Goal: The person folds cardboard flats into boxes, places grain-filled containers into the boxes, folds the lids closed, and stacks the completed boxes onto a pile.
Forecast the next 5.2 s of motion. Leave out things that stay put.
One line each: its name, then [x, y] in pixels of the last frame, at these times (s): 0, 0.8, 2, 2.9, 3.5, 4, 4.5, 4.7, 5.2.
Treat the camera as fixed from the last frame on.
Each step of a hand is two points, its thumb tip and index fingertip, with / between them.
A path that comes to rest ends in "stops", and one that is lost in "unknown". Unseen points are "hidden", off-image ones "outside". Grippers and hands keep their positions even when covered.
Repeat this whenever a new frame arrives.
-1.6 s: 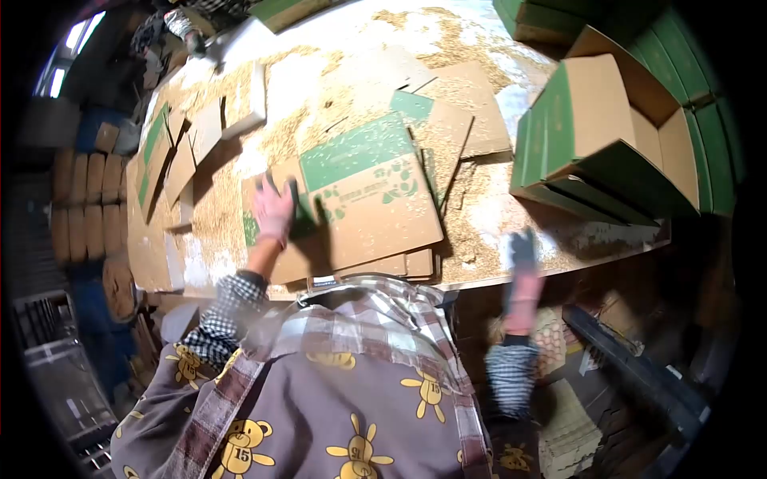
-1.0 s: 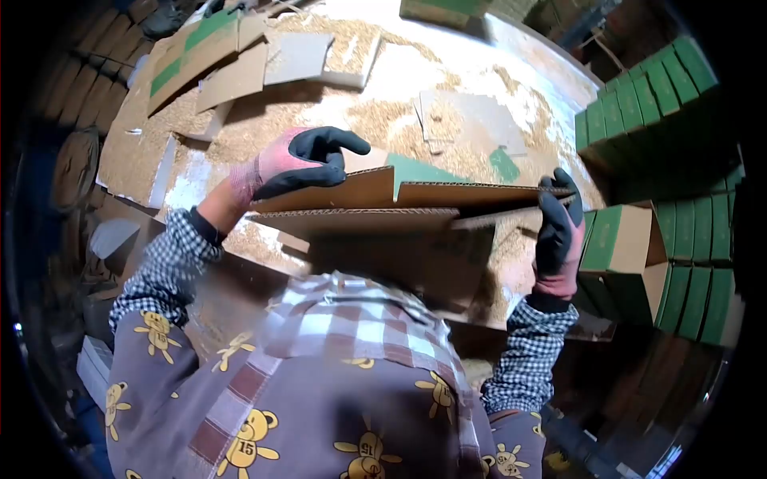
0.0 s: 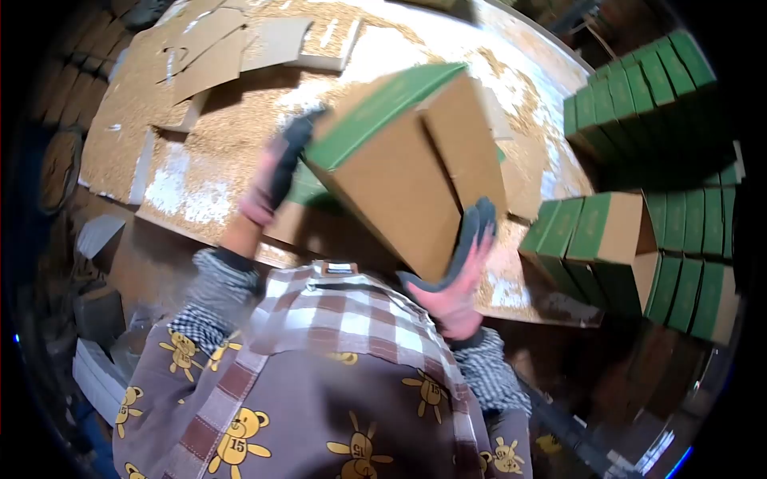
green and brown cardboard box: [401, 168] [348, 200] [315, 174] [401, 187] [401, 187] [398, 168] [405, 171] [372, 200] [365, 153]
white tray of grain: [328, 38] [328, 38] [303, 67] [338, 103] [333, 111] [370, 145] [413, 157] hidden hidden
brown cardboard sheet: [210, 67] [210, 67] [210, 67] [210, 67] [210, 67] [212, 52] [330, 86] [381, 116] [367, 156]
left hand: [303, 145]/[316, 117] [264, 157]/[260, 125] [237, 160]/[229, 135] [299, 124]/[303, 105] [299, 124]/[303, 108] [213, 82]/[215, 64] [352, 146]/[371, 120] [373, 161]/[403, 145] [317, 111]/[298, 86]
right hand: [402, 272]/[448, 210] [476, 223]/[482, 217] [345, 52]/[344, 52] [433, 178]/[464, 136] [426, 201]/[447, 160] [441, 190]/[463, 157] [470, 183]/[494, 155] [442, 200]/[447, 185] [420, 174]/[429, 156]

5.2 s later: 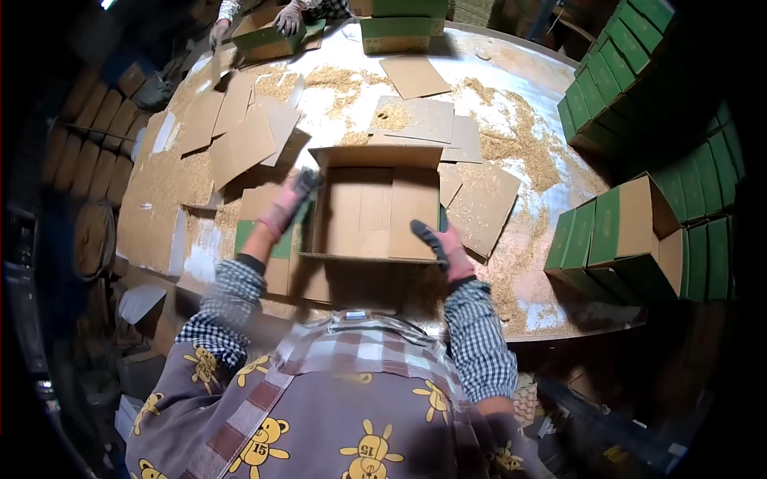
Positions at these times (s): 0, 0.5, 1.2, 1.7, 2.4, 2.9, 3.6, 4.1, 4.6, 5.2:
green and brown cardboard box: [375, 210] [541, 155] [661, 233] [649, 224] stops
green and brown cardboard box: [270, 245] [270, 245] [270, 245] [270, 245] [291, 243] [232, 249] [185, 248] [191, 231] [157, 249] [275, 245]
left hand: [322, 181]/[302, 161] [442, 187]/[446, 141] [622, 225]/[637, 192] [611, 208]/[600, 210] [279, 268]/[250, 248] [264, 322]/[289, 288] [218, 174]/[222, 165] [261, 267]/[267, 203] [210, 191]/[210, 162] [173, 258]/[156, 264]
right hand: [425, 221]/[432, 201] [639, 258]/[642, 232] [648, 302]/[658, 297] [616, 309]/[619, 305] [409, 275]/[425, 259] [445, 211]/[470, 176] [385, 175]/[398, 132] [346, 177]/[345, 142] [336, 298]/[372, 253] [367, 246]/[357, 207]

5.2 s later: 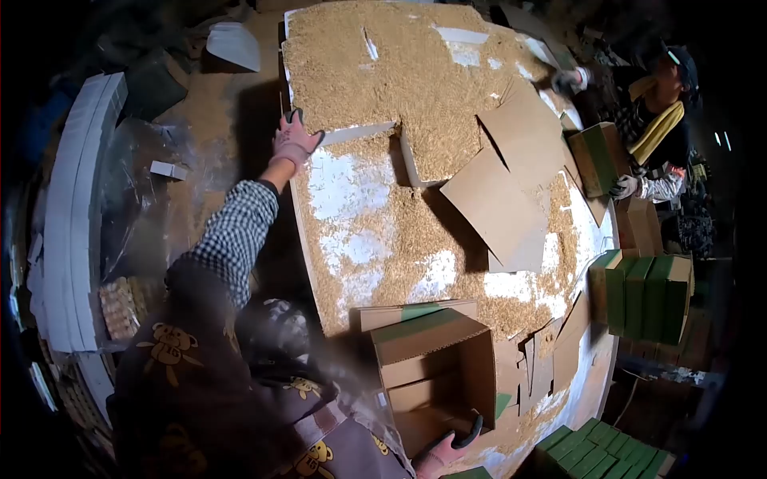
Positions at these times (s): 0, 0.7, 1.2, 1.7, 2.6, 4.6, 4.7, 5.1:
green and brown cardboard box: [434, 377] [433, 375] [435, 382] [445, 398] hidden [487, 455] outside outside
white tray of grain: [339, 96] [344, 119] [349, 128] [389, 255] [475, 454] hidden hidden hidden
left hand: [324, 136]/[303, 108] [333, 185]/[337, 168] [334, 187]/[344, 168] [393, 213]/[381, 178] [469, 424]/[492, 408] [483, 382]/[491, 379] [519, 416]/[527, 411] outside
right hand: [451, 433]/[480, 415] [449, 430]/[478, 413] [449, 434]/[478, 418] [455, 446]/[481, 431] [449, 463]/[476, 454] outside/[496, 469] outside outside

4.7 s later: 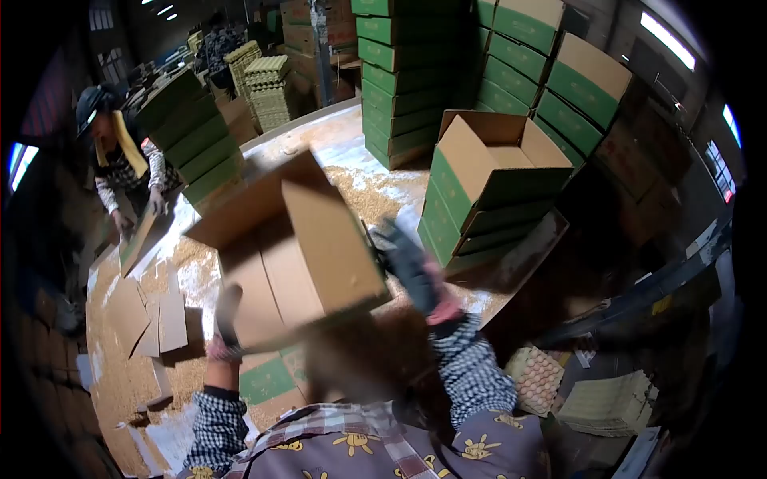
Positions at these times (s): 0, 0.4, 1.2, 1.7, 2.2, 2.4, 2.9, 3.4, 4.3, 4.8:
green and brown cardboard box: [294, 257] [520, 132] [474, 141] stops
green and brown cardboard box: [273, 377] [273, 377] [299, 354] [267, 371] [277, 363] [241, 355] [264, 375] [266, 373] hidden hidden
white tray of grain: [146, 383] [146, 383] [146, 383] [146, 383] [146, 383] [146, 383] [146, 383] [183, 394] [248, 352] [257, 364]
left hand: [236, 305]/[241, 289] [466, 124]/[458, 129] [287, 420]/[288, 392] [246, 398]/[253, 373] [242, 396]/[235, 379] [205, 376]/[195, 355] [169, 380]/[155, 365] [179, 390]/[173, 383] [200, 406]/[179, 379] [200, 380]/[192, 361]
right hand: [403, 252]/[392, 231] [561, 203]/[559, 191] [365, 308]/[365, 282] [266, 321]/[257, 283] [309, 410]/[279, 357] [303, 399]/[302, 352] [303, 357]/[292, 325] [302, 357]/[294, 329] [317, 337]/[312, 312] [308, 319]/[296, 289]

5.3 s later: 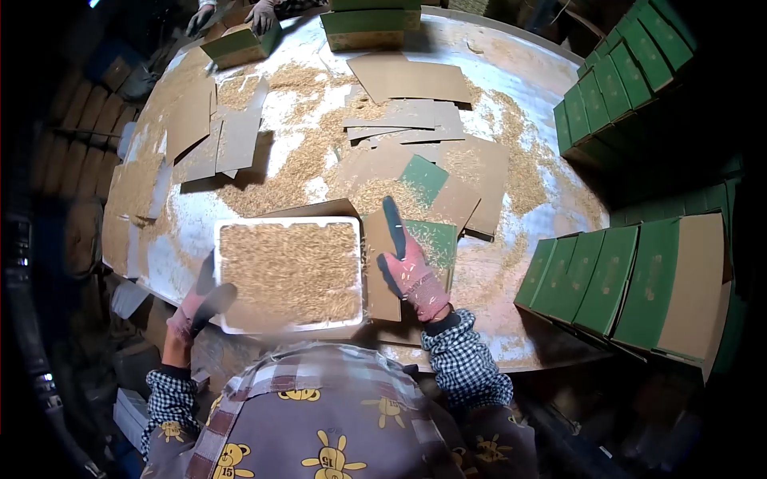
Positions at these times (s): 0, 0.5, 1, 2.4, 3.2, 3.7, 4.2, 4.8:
green and brown cardboard box: [324, 269] [307, 286] [312, 286] hidden [697, 331] stops
white tray of grain: [290, 273] [310, 279] hidden hidden hidden hidden hidden hidden
brown cardboard sheet: [477, 186] [484, 178] [278, 295] hidden hidden hidden hidden hidden
green and brown cardboard box: [425, 257] [425, 257] [425, 257] [425, 257] [366, 283] [310, 302] [321, 275] [292, 263]
left hand: [231, 289]/[221, 249] [257, 290]/[248, 259] [212, 260]/[219, 240] unknown
right hand: [385, 256]/[397, 208] [503, 205]/[516, 193] [316, 330]/[305, 317] [681, 399]/[692, 383] [457, 336]/[469, 314] [346, 280]/[407, 235] [312, 335]/[316, 279] [343, 313]/[359, 276]

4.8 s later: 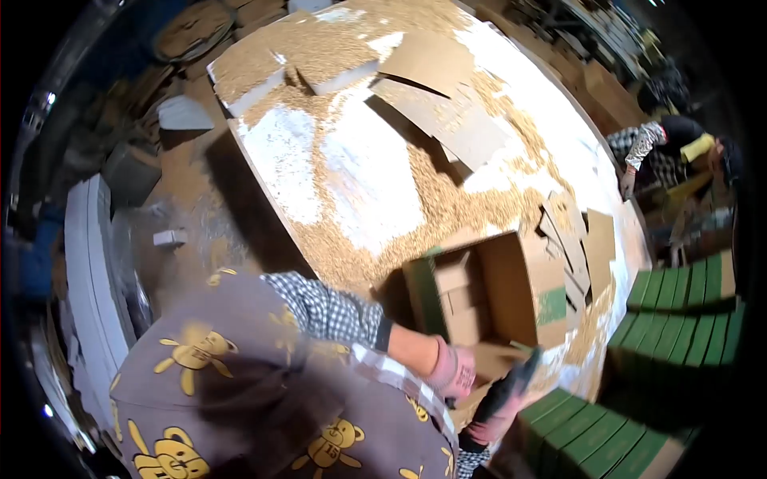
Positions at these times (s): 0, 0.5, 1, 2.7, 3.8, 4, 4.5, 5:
green and brown cardboard box: [485, 299] [465, 297] [480, 325] [484, 303] [488, 353] [488, 331] [484, 332] hidden
white tray of grain: [330, 60] [334, 54] [378, 200] [478, 315] hidden hidden hidden hidden
brown cardboard sheet: hidden hidden hidden [603, 247] [499, 391] [493, 394] [493, 394] hidden
left hand: [451, 385]/[460, 384] [334, 97]/[324, 75] [376, 185]/[365, 157] [450, 302]/[447, 299] [462, 317]/[494, 320] [481, 269]/[504, 272] [469, 275]/[478, 270] [646, 412]/[668, 411]
right hand: [512, 370]/[535, 353] [487, 362]/[506, 342] [515, 370]/[532, 345] [565, 254]/[580, 240] [516, 364]/[541, 361] [532, 371]/[543, 365] [494, 381]/[523, 371] unknown

